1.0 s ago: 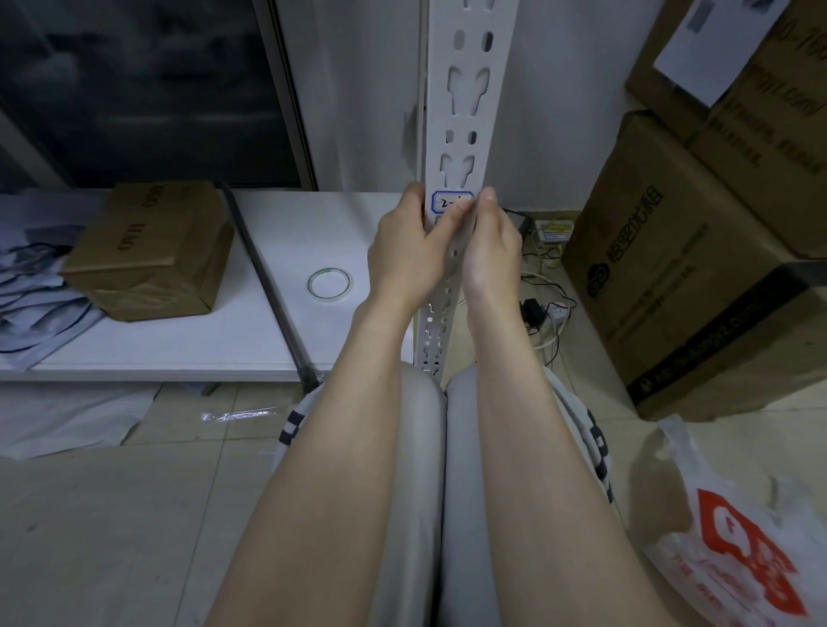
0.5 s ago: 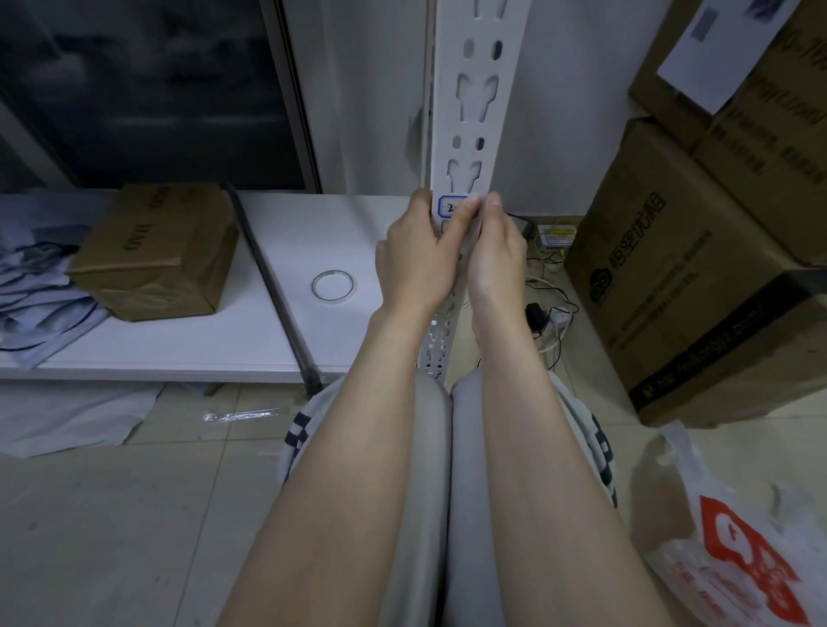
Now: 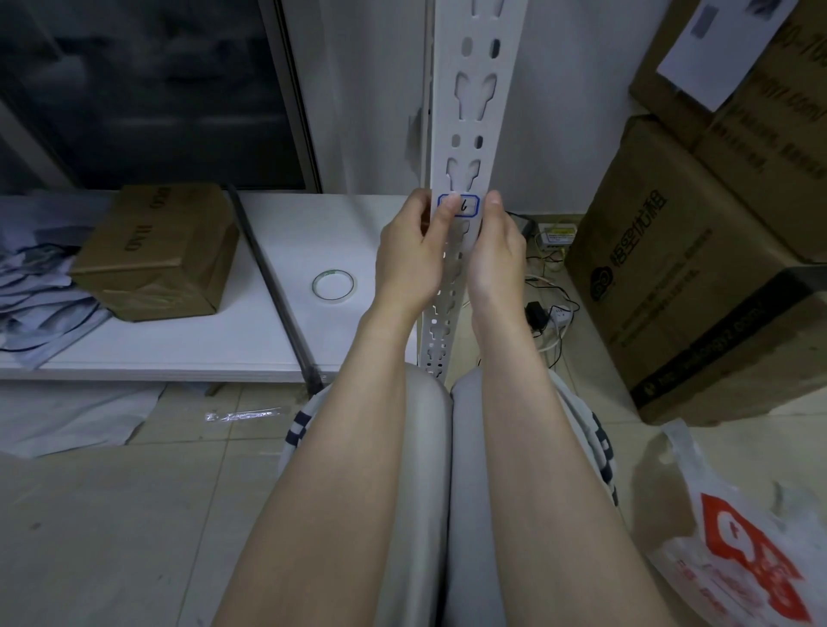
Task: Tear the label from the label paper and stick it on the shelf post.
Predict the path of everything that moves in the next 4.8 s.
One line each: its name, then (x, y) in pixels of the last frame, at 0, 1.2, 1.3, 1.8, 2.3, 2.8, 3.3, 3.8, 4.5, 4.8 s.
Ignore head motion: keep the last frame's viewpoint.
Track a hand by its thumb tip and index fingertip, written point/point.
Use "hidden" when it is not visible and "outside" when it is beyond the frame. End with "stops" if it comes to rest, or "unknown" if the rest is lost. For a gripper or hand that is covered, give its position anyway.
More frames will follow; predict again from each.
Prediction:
left hand: (450, 194)/(442, 228) (448, 237)/(450, 209) (441, 214)/(452, 217) (452, 217)/(446, 210) (461, 223)/(449, 208) (468, 219)/(451, 211) (463, 206)/(450, 215) (472, 202)/(447, 222) (448, 201)/(437, 230) (437, 182)/(442, 216)
right hand: (486, 196)/(452, 206) (484, 199)/(452, 209) (487, 198)/(454, 210) (484, 197)/(451, 206) (482, 196)/(449, 213) (482, 198)/(448, 215) (481, 194)/(445, 217) (490, 195)/(446, 216) (466, 216)/(452, 209) (464, 214)/(452, 205)

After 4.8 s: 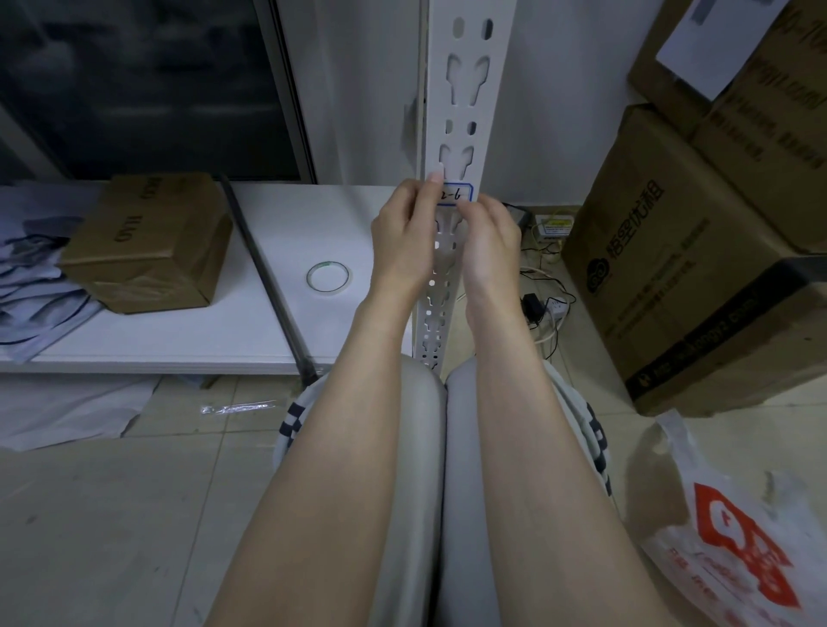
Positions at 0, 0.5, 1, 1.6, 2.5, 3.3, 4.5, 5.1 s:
left hand: (431, 170)/(437, 206) (448, 191)/(435, 217) (439, 198)/(434, 217) (426, 173)/(449, 201) (429, 192)/(441, 210) (432, 168)/(445, 201) (445, 161)/(443, 206) (412, 157)/(454, 197)
right hand: (459, 203)/(447, 195) (472, 186)/(446, 194) (466, 208)/(455, 201) (474, 179)/(439, 192) (462, 204)/(447, 204) (462, 199)/(449, 200) (486, 180)/(446, 189) (484, 181)/(449, 191)

